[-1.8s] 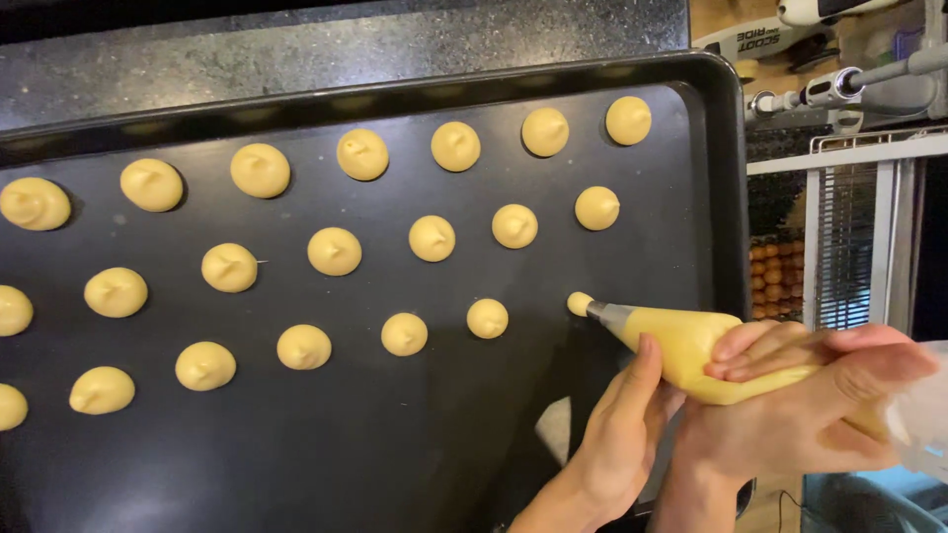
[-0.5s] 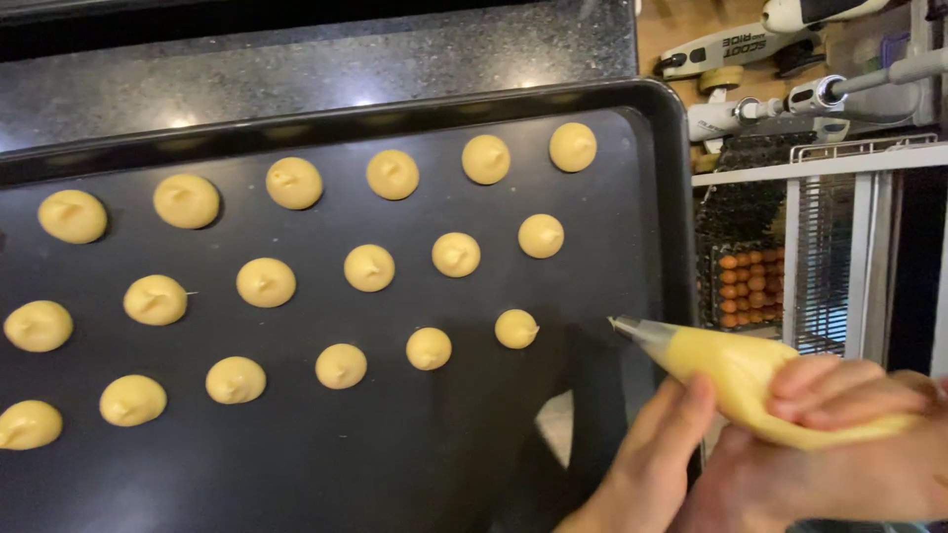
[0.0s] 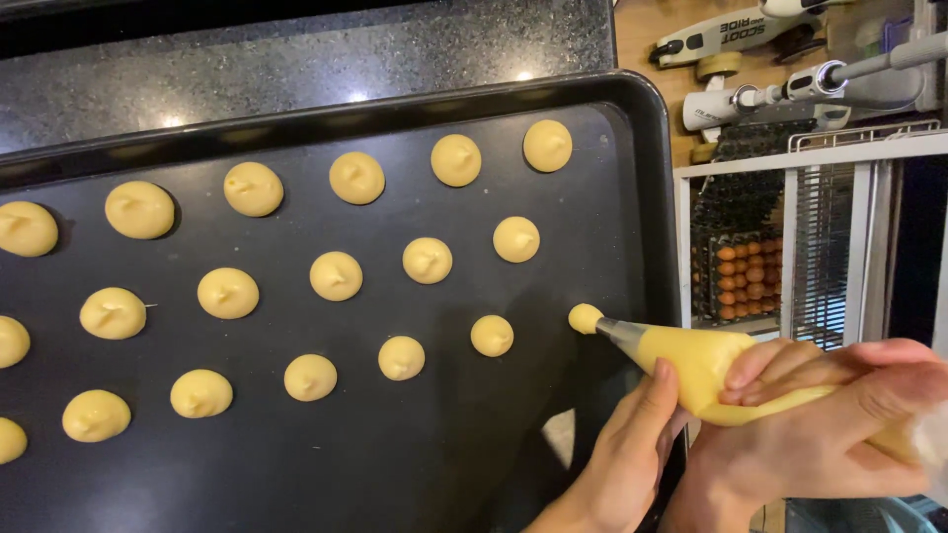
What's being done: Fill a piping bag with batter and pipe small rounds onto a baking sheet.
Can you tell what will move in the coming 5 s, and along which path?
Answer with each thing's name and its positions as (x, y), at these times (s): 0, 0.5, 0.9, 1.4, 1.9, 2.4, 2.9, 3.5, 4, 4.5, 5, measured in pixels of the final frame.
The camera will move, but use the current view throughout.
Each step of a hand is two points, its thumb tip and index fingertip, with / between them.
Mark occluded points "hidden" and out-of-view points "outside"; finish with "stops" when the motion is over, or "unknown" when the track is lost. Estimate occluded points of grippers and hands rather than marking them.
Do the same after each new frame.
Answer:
clear plastic piping bag: (748, 378) (735, 360) (736, 364) outside outside outside (46, 507) outside (86, 496) (205, 519) (248, 487)
left hand: (656, 366)/(715, 357) (656, 369)/(703, 341) (663, 370)/(708, 353) unknown
right hand: (926, 388)/(839, 365) (920, 365)/(837, 333) (927, 413)/(832, 340) outside unknown

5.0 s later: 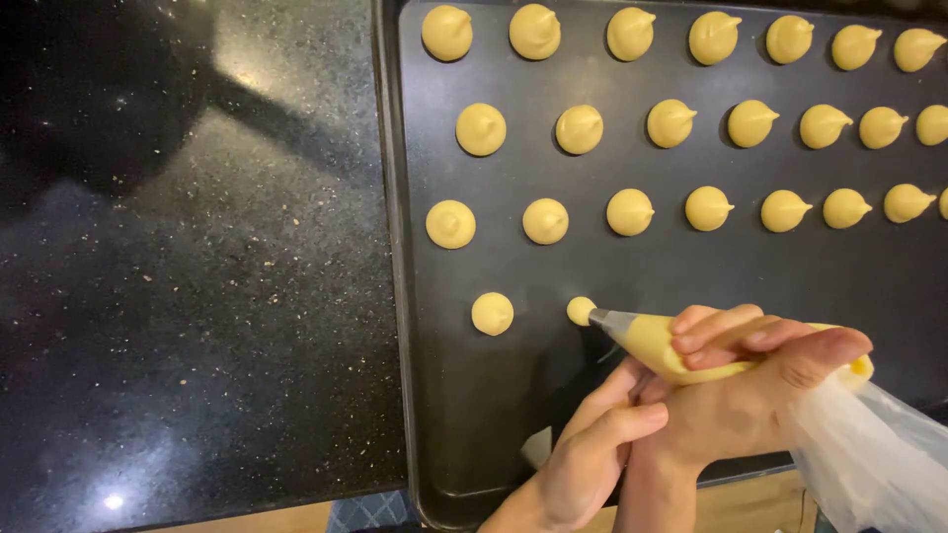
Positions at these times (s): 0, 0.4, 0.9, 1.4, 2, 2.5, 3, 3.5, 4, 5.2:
clear plastic piping bag: (748, 352) (750, 350) (755, 339) (824, 343) (844, 339) (848, 329) (868, 344) (868, 343) (867, 326) (923, 341)
left hand: (651, 413)/(684, 338) (657, 415)/(688, 338) (659, 415)/(684, 340) (741, 405)/(756, 333) (764, 400)/(765, 328) (760, 407)/(759, 326) (792, 400)/(801, 331) (785, 402)/(793, 333) (785, 400)/(776, 324) (819, 405)/(817, 343)
right hand: (858, 386)/(783, 343) (874, 385)/(785, 339) (854, 353)/(755, 332) (946, 384)/(859, 343) outside/(870, 324) outside/(867, 316) outside/(900, 346) outside/(892, 328) outside/(882, 308) outside/(906, 321)

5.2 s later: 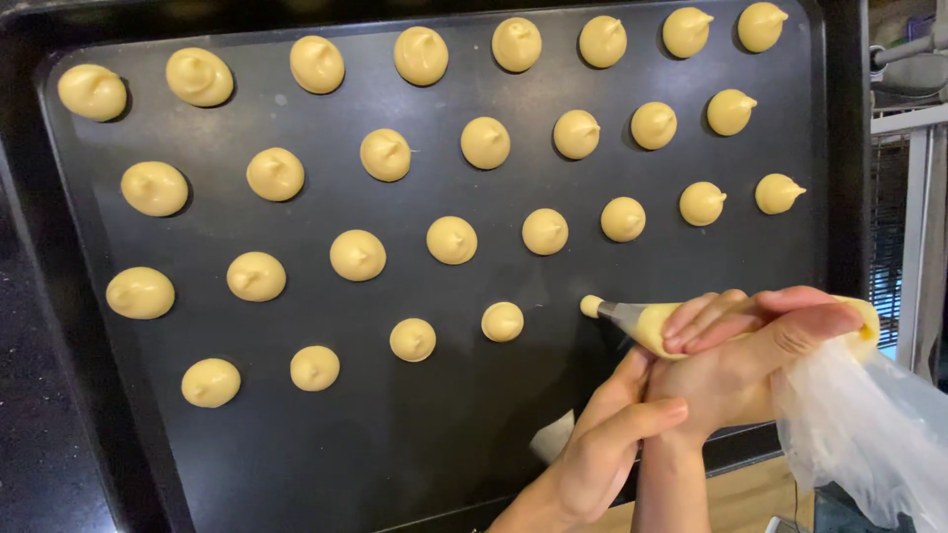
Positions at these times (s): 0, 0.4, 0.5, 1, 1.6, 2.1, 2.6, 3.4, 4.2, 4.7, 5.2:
clear plastic piping bag: (770, 329) (776, 331) (778, 332) (783, 319) (854, 345) (849, 345) (832, 333) outside hidden outside outside
left hand: (672, 406)/(694, 333) (673, 414)/(700, 334) (677, 414)/(698, 332) (679, 415)/(688, 336) (733, 413)/(750, 356) (736, 412)/(756, 353) (736, 417)/(746, 356) (894, 516)/(828, 420) unknown
right hand: (846, 333)/(764, 306) (853, 336)/(769, 310) (846, 329)/(767, 310) (857, 305)/(776, 287) (933, 346)/(867, 303) (889, 312)/(835, 305) (881, 299)/(823, 299) outside unknown

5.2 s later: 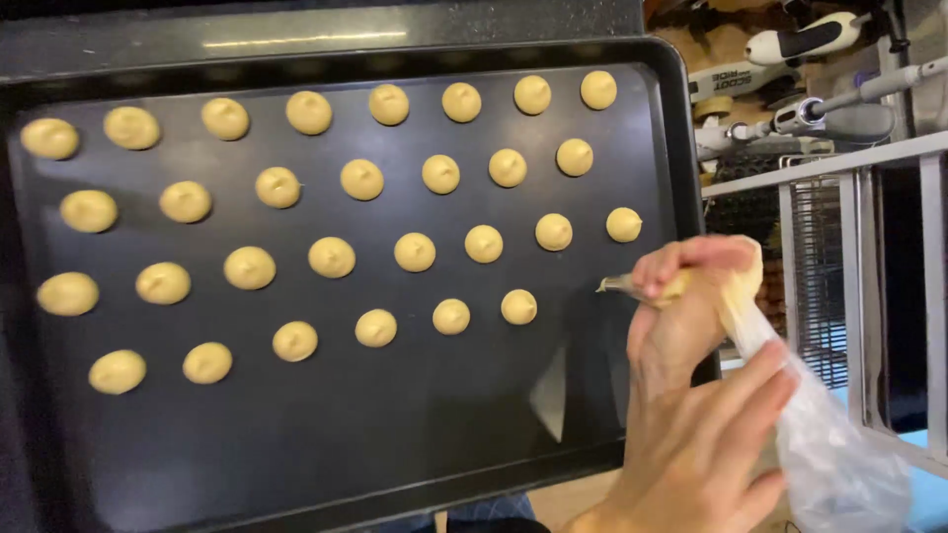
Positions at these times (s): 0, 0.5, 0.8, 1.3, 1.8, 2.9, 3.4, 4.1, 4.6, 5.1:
clear plastic piping bag: (741, 303) (712, 314) (719, 313) (724, 315) (723, 292) outside hidden hidden hidden hidden
left hand: (789, 477)/(779, 385) (603, 379)/(605, 357) (600, 376)/(603, 356) (596, 371)/(604, 358) (593, 369)/(602, 357) outside/(509, 513) unknown
right hand: (769, 262)/(698, 277) (743, 265)/(665, 303) (757, 274)/(673, 307) (759, 276)/(676, 305) (752, 246)/(673, 284) (529, 526)/(531, 493) unknown

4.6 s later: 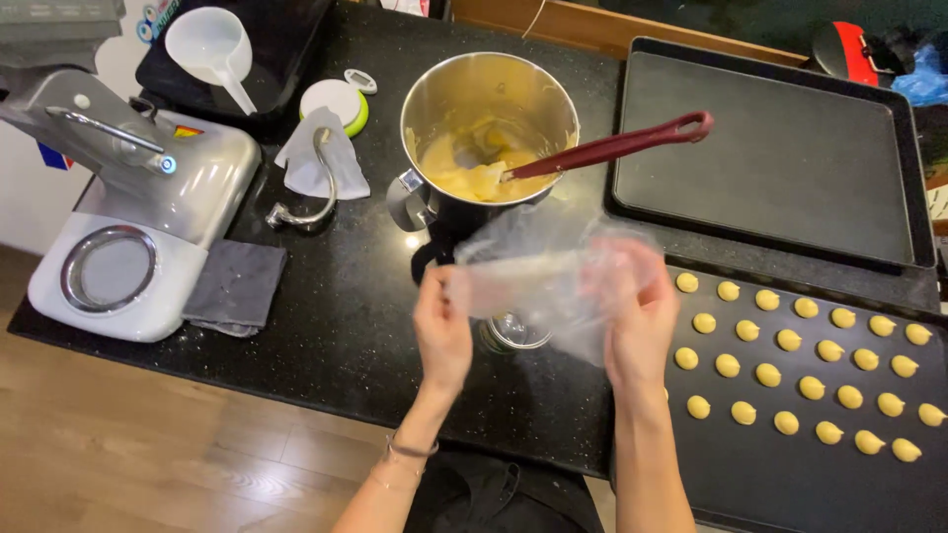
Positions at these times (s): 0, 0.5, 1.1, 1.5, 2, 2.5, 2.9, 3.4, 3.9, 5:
clear plastic piping bag: (541, 278) (566, 289) (524, 304) (476, 249) (476, 249) (476, 249) (476, 249) (476, 249) (501, 298) (553, 263)
steel mixing bowl: (489, 141) (489, 141) (489, 141) (471, 113) (489, 170) (464, 160) (457, 146) (468, 151) (481, 174) (481, 174)
spatula with dark red handle: (592, 152) (592, 152) (592, 152) (592, 152) (657, 188) (632, 245) (593, 279) (561, 248) (616, 209) (692, 258)
tall clear glass: (515, 329) (515, 329) (515, 329) (515, 329) (515, 329) (515, 329) (515, 329) (515, 329) (487, 294) (547, 285)
left hand: (471, 283)/(477, 282) (517, 277)/(493, 270) (471, 276)/(483, 283) (422, 193)/(413, 177) (439, 178)/(453, 145) (413, 176)/(442, 151) (400, 178)/(431, 151) (382, 184)/(412, 159) (503, 358)/(473, 298) (570, 297)/(535, 252)
right hand: (625, 262)/(619, 241) (573, 306)/(558, 310) (591, 320)/(577, 325) (572, 177)/(600, 137) (630, 165)/(639, 155) (599, 224)/(613, 216) (585, 260)/(592, 257) (597, 262)/(595, 264) (662, 257)/(651, 269) (789, 355)/(817, 356)

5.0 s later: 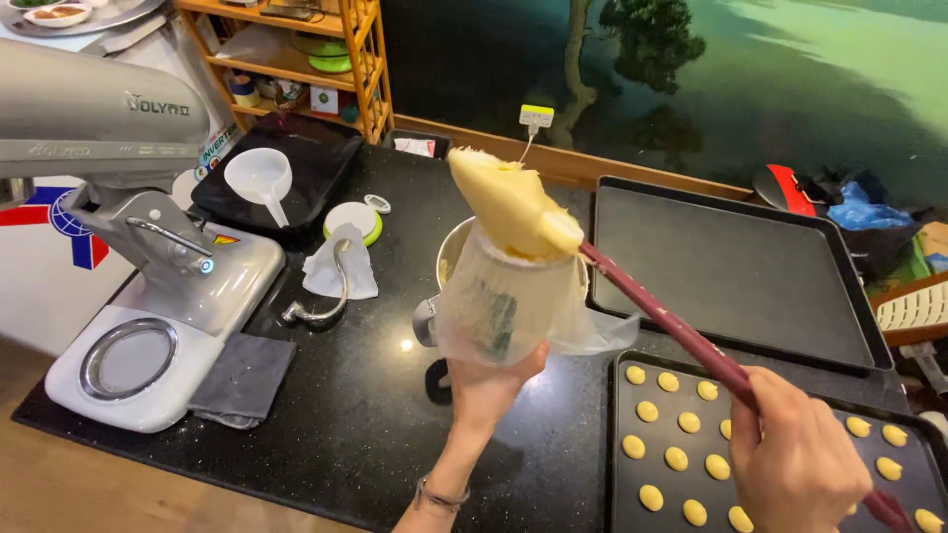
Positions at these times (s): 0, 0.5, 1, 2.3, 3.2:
clear plastic piping bag: (515, 296) (488, 282) (467, 361) (490, 395) (488, 367)
steel mixing bowl: (456, 266) (456, 266) (456, 266) (505, 250) (509, 249)
spatula with dark red handle: (659, 318) (663, 268) (666, 234) (609, 294) (597, 284)
tall clear glass: (507, 303) (482, 291) (462, 366) (486, 397) (483, 370)
left hand: (546, 346)/(513, 310) (519, 341)/(487, 314) (487, 421)/(463, 368) (472, 317)/(445, 316) (506, 412)/(475, 363)

